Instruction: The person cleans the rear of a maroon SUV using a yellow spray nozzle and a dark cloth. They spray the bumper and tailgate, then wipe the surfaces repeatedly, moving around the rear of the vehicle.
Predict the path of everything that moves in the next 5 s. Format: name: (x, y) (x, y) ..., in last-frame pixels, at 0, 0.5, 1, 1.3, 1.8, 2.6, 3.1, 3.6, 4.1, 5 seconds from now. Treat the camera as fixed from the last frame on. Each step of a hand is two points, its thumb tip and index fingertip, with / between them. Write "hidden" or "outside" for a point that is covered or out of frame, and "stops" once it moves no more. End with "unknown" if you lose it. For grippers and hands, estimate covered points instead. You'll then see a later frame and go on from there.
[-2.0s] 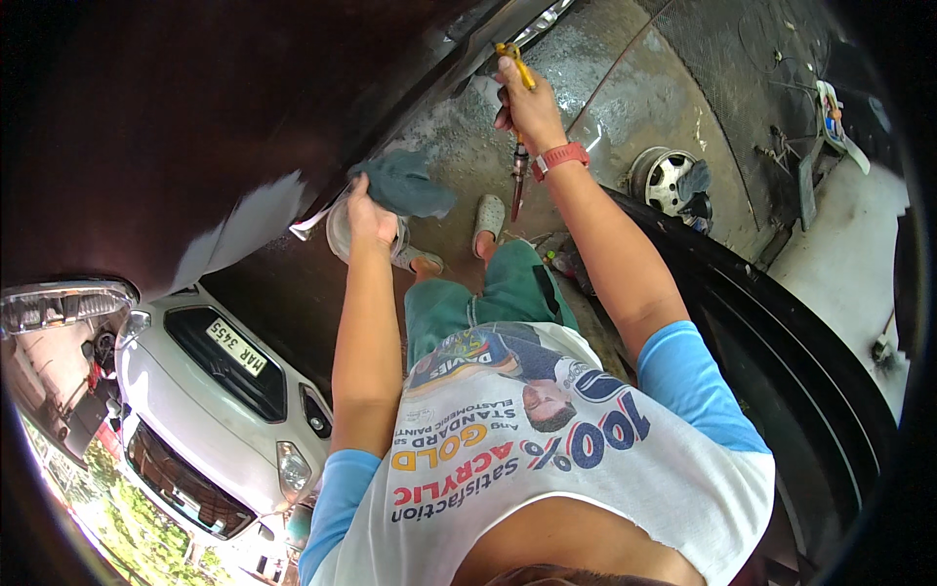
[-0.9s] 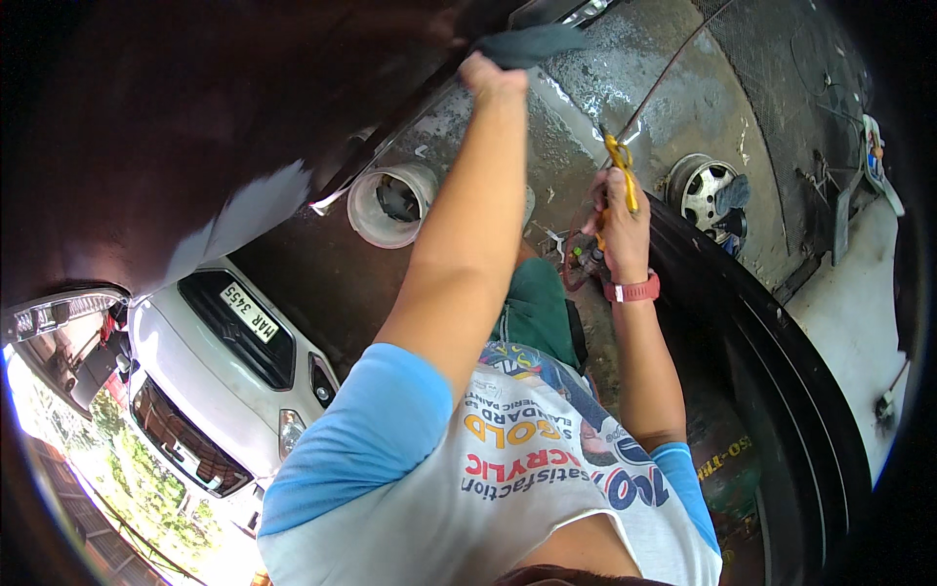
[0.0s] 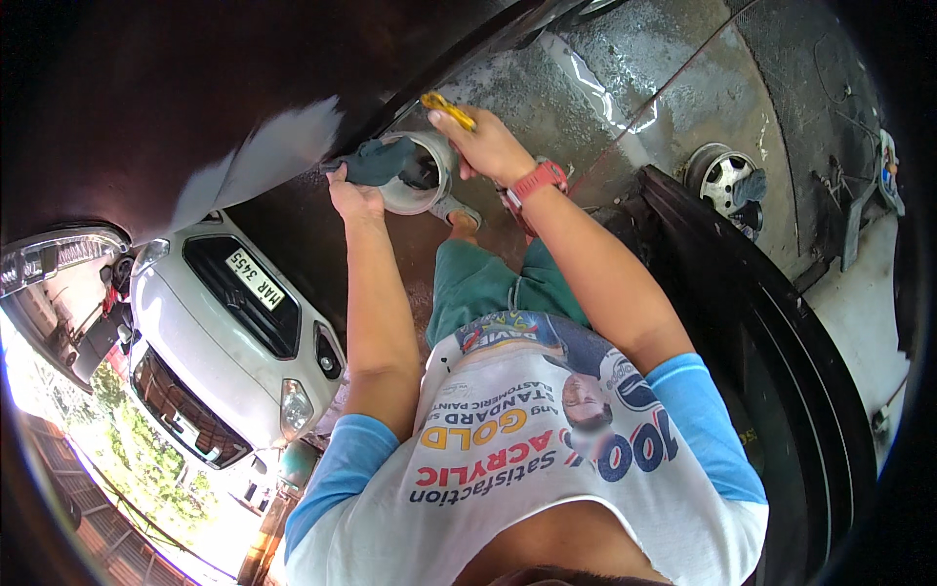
yellow spray nozzle with hose: (451, 111) (463, 112) (508, 115) (470, 120) (420, 138) (361, 182) (322, 178) (353, 186) (401, 152) (476, 101)
dark cloth: (375, 161) (418, 123) (452, 110) (392, 157) (371, 177) (343, 175) (319, 174) (331, 168) (365, 172) (417, 108)
left hand: (342, 164)/(336, 150) (421, 117)/(406, 105) (426, 100)/(412, 91) (362, 152)/(344, 142) (344, 173)/(336, 151) (325, 167)/(327, 148) (304, 160)/(305, 140) (314, 153)/(308, 125) (345, 160)/(322, 142) (443, 100)/(408, 93)
right hand: (430, 115)/(447, 138) (442, 113)/(450, 134) (491, 114)/(494, 137) (452, 122)/(463, 145) (399, 142)/(420, 163) (345, 190)/(372, 188) (304, 187)/(334, 183) (334, 194)/(360, 197) (382, 155)/(401, 173) (456, 99)/(459, 125)

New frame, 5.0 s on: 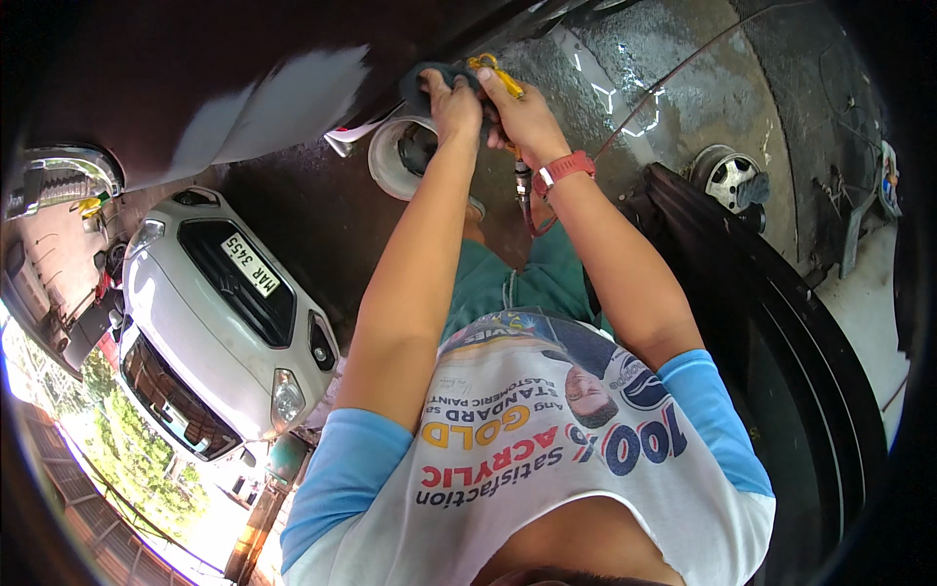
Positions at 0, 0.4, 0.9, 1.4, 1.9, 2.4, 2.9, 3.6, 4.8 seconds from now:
yellow spray nozzle with hose: (499, 76) (513, 79) (497, 93) (516, 88) (472, 100) (461, 85) (500, 98) (458, 118) (387, 150)
dark cloth: (433, 85) (446, 111) (410, 106) (450, 79) (404, 114) (419, 88) (457, 98) (380, 152) (379, 139)
left hand: (461, 77)/(425, 70) (403, 110)/(428, 86) (370, 100)/(383, 88) (424, 65)/(428, 67) (374, 103)/(378, 105) (404, 83)/(418, 87) (430, 83)/(428, 85) (334, 142)/(335, 140) (349, 119)/(349, 118)
right hand: (480, 71)/(479, 100) (493, 73)/(488, 102) (479, 88)/(475, 117) (498, 81)/(493, 113) (451, 100)/(458, 130) (440, 84)/(447, 115) (478, 93)/(482, 123) (437, 117)/(449, 143) (369, 157)/(388, 168)

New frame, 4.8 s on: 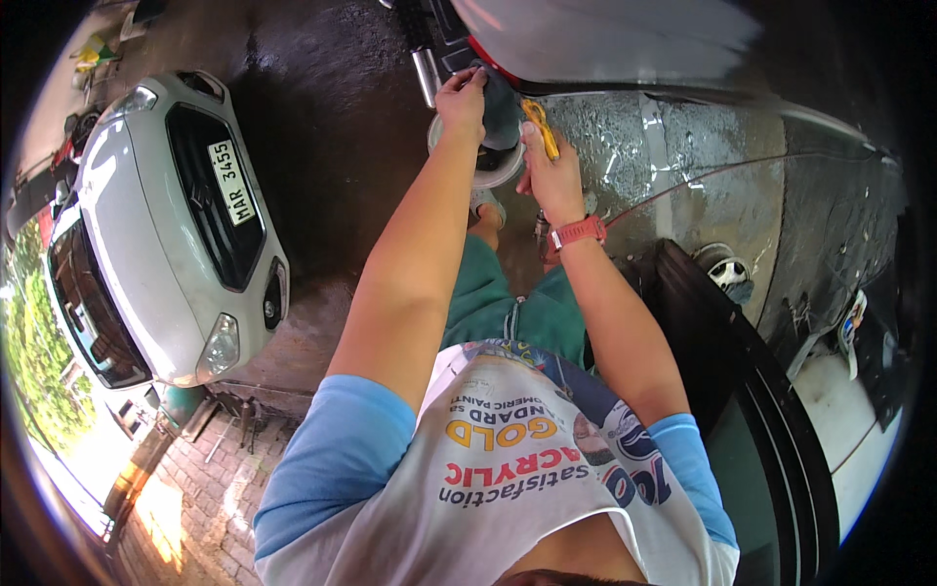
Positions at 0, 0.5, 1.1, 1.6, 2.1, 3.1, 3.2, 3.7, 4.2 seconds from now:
yellow spray nozzle with hose: (542, 129) (513, 118) (505, 112) (624, 138) (664, 119) (587, 121) (579, 119) (553, 116) (622, 159)
dark cloth: (498, 108) (470, 41) (463, 203) (391, 318) (442, 325) (442, 350) (441, 348) (442, 257) (485, 71)
left hand: (480, 71)/(476, 69) (488, 48)/(491, 22) (446, 189)/(453, 179) (392, 308)/(388, 306) (439, 324)/(427, 321) (439, 352)/(429, 352) (435, 347)/(426, 347) (424, 252)/(434, 244) (529, 69)/(513, 59)
right hand: (527, 125)/(524, 145) (495, 111)/(496, 134) (484, 110)/(495, 129) (613, 133)/(598, 150) (654, 108)/(639, 129) (572, 119)/(569, 135) (565, 117)/(562, 133) (536, 115)/(535, 134) (614, 154)/(604, 168)

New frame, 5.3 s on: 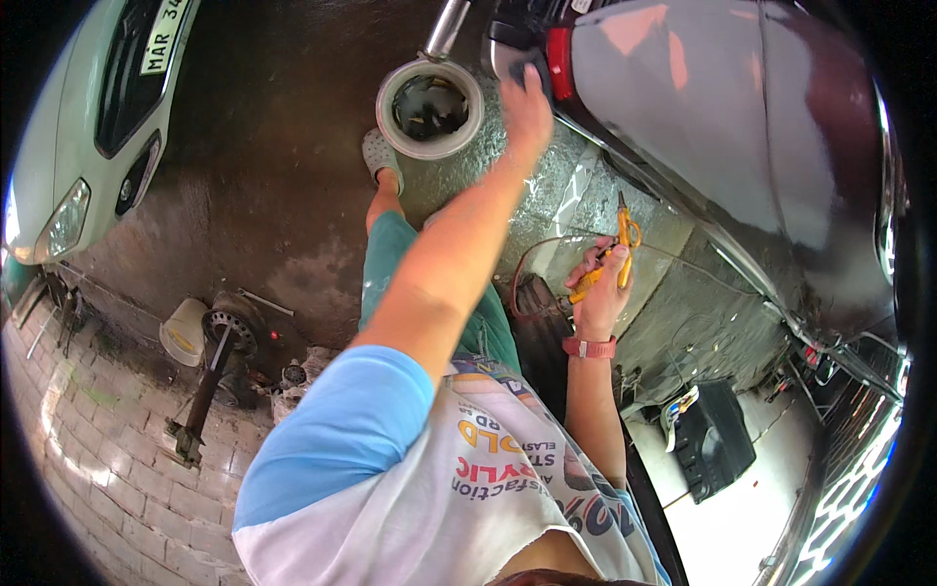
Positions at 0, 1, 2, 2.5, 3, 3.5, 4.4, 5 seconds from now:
yellow spray nozzle with hose: (624, 246) (608, 295) (621, 315) (607, 317) (585, 298) (621, 319) (655, 279) (634, 218)
dark cloth: (527, 70) (576, 135) (647, 163) (593, 135) (553, 108) (673, 199) (541, 87) (294, 127)
left hand: (531, 66)/(512, 63) (556, 114)/(573, 104) (651, 145)/(664, 143) (577, 109)/(582, 107) (549, 85)/(564, 82) (674, 177)/(688, 181) (518, 52)/(542, 45) (236, 131)/(260, 104)
right hand: (623, 245)/(597, 242) (607, 294)/(585, 288) (622, 311)/(605, 300) (609, 317)/(593, 306) (589, 295)/(573, 289) (624, 319)/(609, 306) (657, 281)/(633, 276) (635, 214)/(607, 215)

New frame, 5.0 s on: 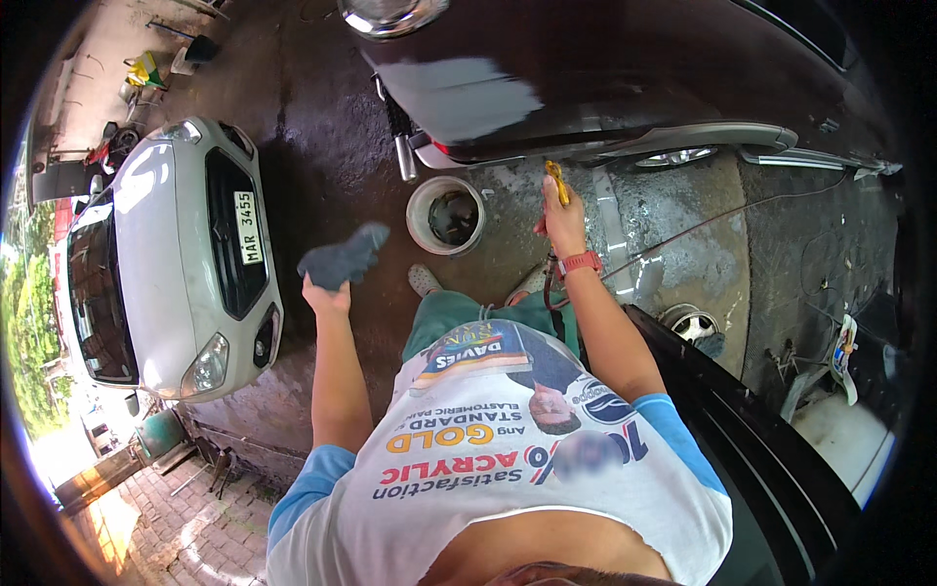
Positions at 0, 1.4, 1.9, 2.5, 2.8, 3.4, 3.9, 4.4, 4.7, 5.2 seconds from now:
yellow spray nozzle with hose: (558, 182) (433, 162) (465, 255) (449, 246) (458, 197) (429, 168) (417, 162) (420, 208) (442, 222) (437, 224)
dark cloth: (341, 258) (301, 319) (285, 257) (279, 160) (287, 176) (296, 170) (376, 145) (445, 125) (453, 164) (428, 135)
left hand: (308, 269)/(316, 251) (276, 316)/(289, 310) (267, 245)/(279, 244) (268, 146)/(279, 149) (279, 158)/(288, 164) (288, 145)/(303, 152) (372, 122)/(387, 133) (445, 131)/(448, 138) (472, 179)/(464, 157) (447, 132)/(454, 128)
right hand: (547, 178)/(543, 196) (417, 156)/(429, 173) (457, 246)/(451, 260) (441, 237)/(444, 246) (453, 183)/(446, 195) (422, 155)/(418, 170) (412, 151)/(407, 165) (417, 200)/(411, 211) (438, 214)/(430, 222) (430, 219)/(423, 228)

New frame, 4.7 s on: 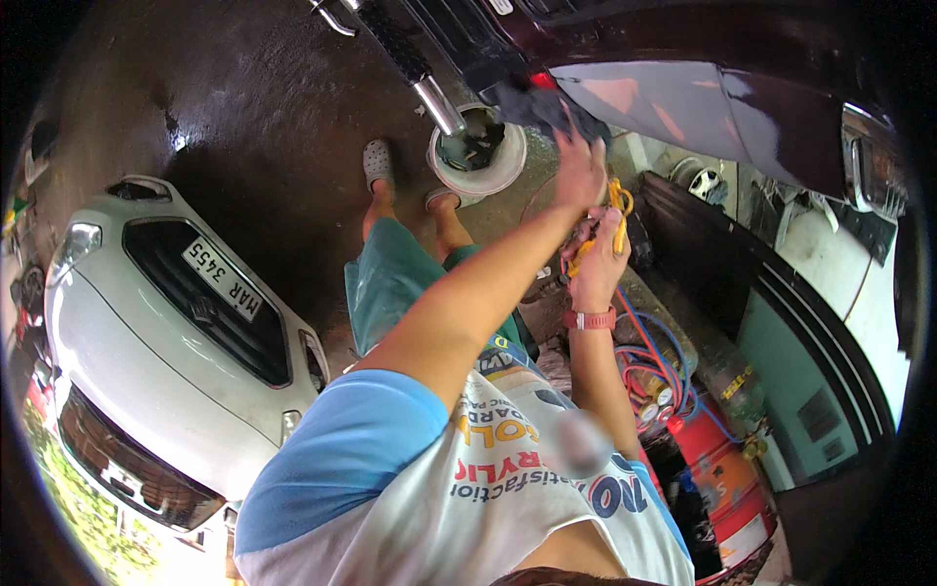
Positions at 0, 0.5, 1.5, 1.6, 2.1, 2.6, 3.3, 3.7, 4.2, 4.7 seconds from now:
yellow spray nozzle with hose: (618, 217) (613, 221) (646, 272) (633, 290) (579, 292) (542, 282) (533, 270) (538, 250) (660, 282) (679, 348)
dark cloth: (553, 113) (485, 71) (727, 40) (718, 82) (530, 76) (487, 53) (489, 69) (493, 78) (643, 49) (715, 27)
left hand: (595, 135)/(563, 100) (526, 67)/(516, 55) (746, 73)/(738, 55) (707, 84)/(701, 65) (537, 101)/(529, 85) (505, 74)/(506, 55) (490, 95)/(490, 79) (507, 103)/(505, 85) (634, 75)/(645, 48) (673, 58)/(760, 53)
right hand: (613, 210)/(590, 213) (607, 219)/(586, 223) (630, 265)/(601, 245) (616, 281)/(590, 258) (565, 285)/(553, 278) (525, 270)/(513, 272) (514, 261)/(508, 261) (519, 240)/(509, 240) (650, 274)/(615, 262) (674, 358)/(638, 336)

